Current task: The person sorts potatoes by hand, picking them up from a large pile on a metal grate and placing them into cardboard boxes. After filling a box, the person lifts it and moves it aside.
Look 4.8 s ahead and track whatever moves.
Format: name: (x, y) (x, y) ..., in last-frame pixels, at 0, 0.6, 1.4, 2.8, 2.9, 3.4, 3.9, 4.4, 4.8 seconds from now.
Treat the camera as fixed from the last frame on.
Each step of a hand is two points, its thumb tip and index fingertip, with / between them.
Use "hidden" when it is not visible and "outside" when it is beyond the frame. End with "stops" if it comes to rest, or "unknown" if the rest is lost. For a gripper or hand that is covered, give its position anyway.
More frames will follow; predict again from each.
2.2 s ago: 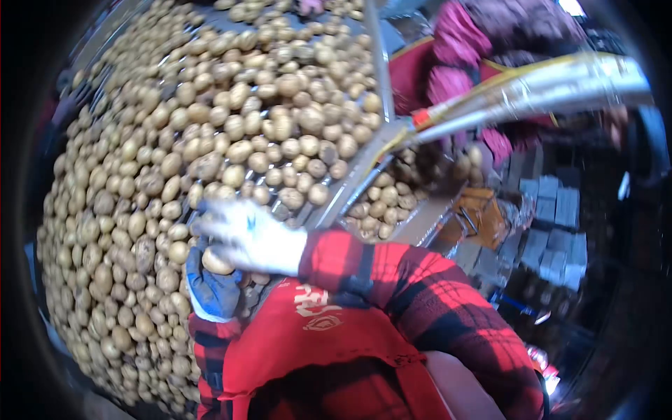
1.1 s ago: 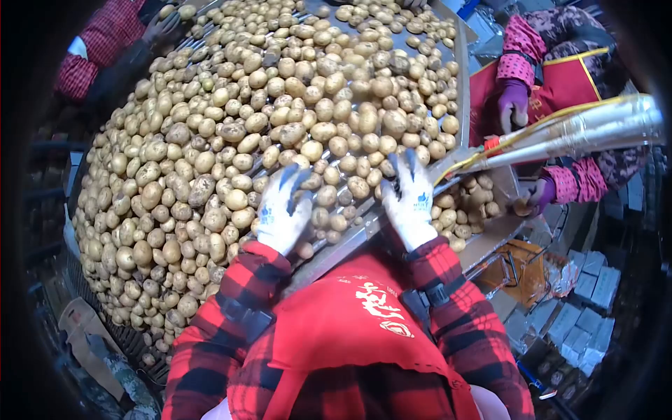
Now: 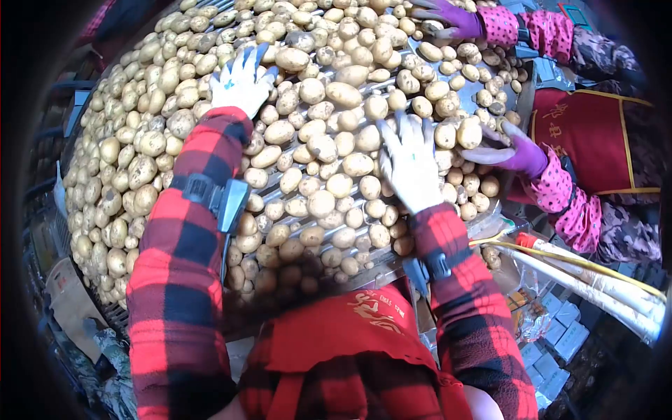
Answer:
left hand: (273, 74)/(265, 46) (297, 238)/(318, 219) (350, 277)/(371, 263) (353, 274)/(364, 263) (352, 278)/(362, 264) (366, 303)/(380, 274) outside outside (271, 295)/(279, 267)
right hand: (388, 145)/(386, 119) (348, 209)/(347, 179) (389, 271)/(385, 241) (422, 182)/(423, 173) (444, 211)/(443, 194) (431, 354)/(429, 348) (394, 322)/(398, 301) (338, 223)/(333, 198) (271, 87)/(274, 59)

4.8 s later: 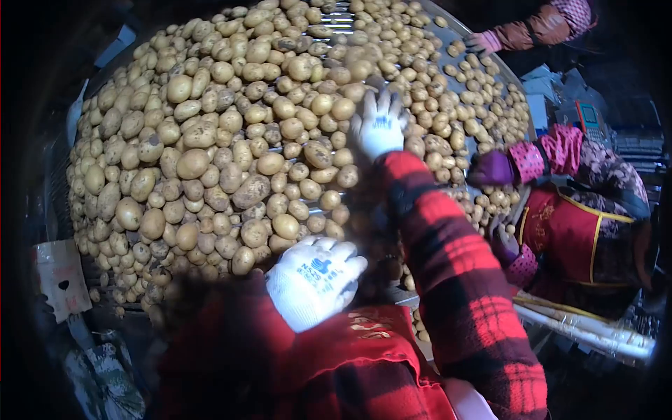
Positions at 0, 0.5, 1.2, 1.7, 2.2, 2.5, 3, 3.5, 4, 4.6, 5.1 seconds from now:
smooth egg-shaped potato: hidden hidden (258, 197) (292, 236) (274, 287) (245, 297) (245, 292) (278, 297) (341, 299) (403, 354) hidden
large round potato: hidden hidden hidden (329, 135) (293, 259) (259, 270) (260, 265) (297, 270) (365, 279) (420, 348) hidden
oval dirt-marked potato: hidden hidden hidden hidden hidden hidden hidden (341, 173) (404, 293) (433, 359) hidden
left hand: (350, 289)/(362, 266) (318, 223)/(331, 211) (241, 173)/(254, 170) (292, 212)/(313, 190) (266, 260)/(293, 246) (232, 272)/(264, 248) (233, 262)/(263, 250) (266, 261)/(302, 254) (363, 279)/(384, 267) (431, 338)/(426, 344) (443, 388)/(447, 383)
right hand: (354, 117)/(366, 96) (336, 116)/(333, 87) (252, 60)/(241, 50) (317, 153)/(320, 128) (315, 174)/(302, 156) (309, 176)/(299, 152) (275, 197)/(280, 169) (333, 189)/(348, 156) (417, 276)/(406, 261) (426, 360)/(436, 347) (423, 393)/(421, 385)

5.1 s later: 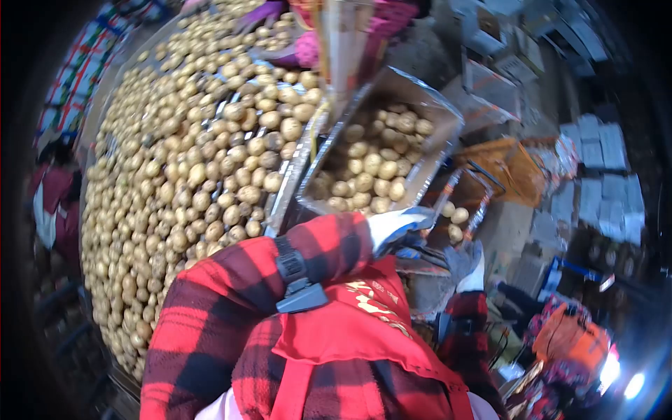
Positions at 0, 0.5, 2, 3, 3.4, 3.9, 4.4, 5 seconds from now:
left hand: (422, 232)/(434, 218) (241, 263)/(254, 254) (199, 222)/(182, 202) (219, 225)/(195, 201) (218, 225)/(195, 200) (216, 224)/(195, 198) (208, 218)/(187, 197) (216, 217)/(201, 197)
right hand: (473, 243)/(466, 236) (243, 232)/(220, 219) (254, 201)/(240, 185) (265, 202)/(248, 188) (263, 201)/(247, 187) (263, 203)/(249, 186) (266, 206)/(253, 187) (260, 202)/(254, 190)

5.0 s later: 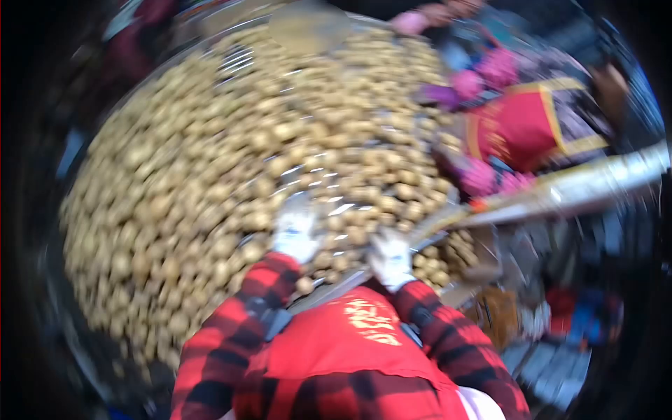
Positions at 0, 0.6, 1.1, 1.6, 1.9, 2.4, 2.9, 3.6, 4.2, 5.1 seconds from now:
oval yellow potato: hidden hidden hidden (251, 227) (255, 234) (252, 233) (257, 247) (265, 245) (258, 258) hidden
left hand: (322, 232)/(321, 204) (320, 242)/(319, 213) (288, 234)/(291, 218) (244, 216)/(254, 206) (242, 220)/(257, 213) (264, 225)/(266, 215) (254, 235)/(268, 232) (265, 223)/(286, 222) (274, 254)/(266, 234) (314, 264)/(316, 250)
right hand: (371, 251)/(373, 238) (302, 144)/(293, 127) (274, 166)/(262, 162) (245, 161)/(240, 141) (238, 120)/(239, 99) (312, 186)/(308, 175) (316, 119)/(319, 102) (347, 239)/(353, 211) (332, 140)/(339, 123) (416, 202)/(426, 179)

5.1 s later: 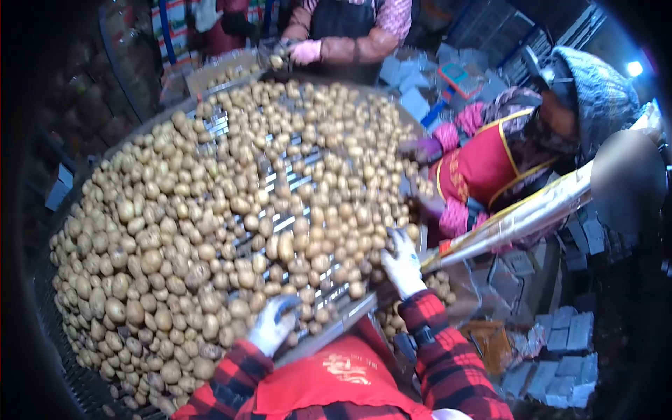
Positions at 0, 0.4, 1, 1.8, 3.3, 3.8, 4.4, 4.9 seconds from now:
long muddy potato: hidden hidden hidden hidden (301, 175) (301, 175) (284, 268) (249, 302)
pale mud-spotted potato: hidden hidden hidden hidden hidden hidden (282, 207) (227, 261)
left hand: (296, 316)/(297, 303) (302, 329)/(304, 310) (291, 317)/(287, 291) (122, 288)/(103, 276) (294, 231)/(294, 206) (281, 282)/(281, 262) (255, 252)/(265, 243) (195, 272)/(214, 253)
right hand: (385, 252)/(391, 230) (358, 237)/(356, 216) (333, 322)/(332, 296) (283, 312)/(270, 291) (303, 237)/(304, 209) (314, 255)/(305, 234) (277, 213)/(273, 188) (206, 212)/(200, 190)

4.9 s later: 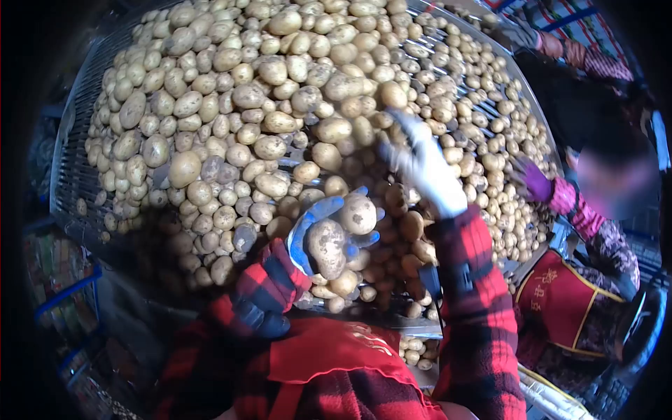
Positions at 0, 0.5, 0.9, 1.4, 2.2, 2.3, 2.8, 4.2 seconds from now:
long muddy potato: (328, 248) (298, 223) (259, 246) (255, 294) (377, 361) (390, 388) hidden hidden
pale mud-spotted potato: (358, 213) (299, 171) (261, 195) (274, 260) (417, 395) (419, 414) hidden hidden
large golden potato: hidden (331, 170) (304, 190) (310, 270) (408, 405) (410, 419) hidden hidden
small speckled potato: hidden hidden (353, 92) (413, 318) (393, 408) (384, 412) hidden hidden
large round potato: hidden hidden hidden hidden hidden hidden (350, 290) (280, 313)
left hand: (310, 192)/(347, 187) (273, 168)/(320, 154) (224, 205)/(259, 187) (237, 243)/(269, 235) (430, 385)/(421, 395) (419, 415)/(409, 416) (403, 396)/(409, 389) (278, 286)/(295, 293)
right hand: (387, 145)/(396, 112) (352, 133)/(351, 101) (353, 100)/(354, 75) (432, 304)/(412, 284) (410, 406)/(411, 386) (402, 416)/(404, 395) (393, 411)/(388, 404) (354, 279)/(354, 267)

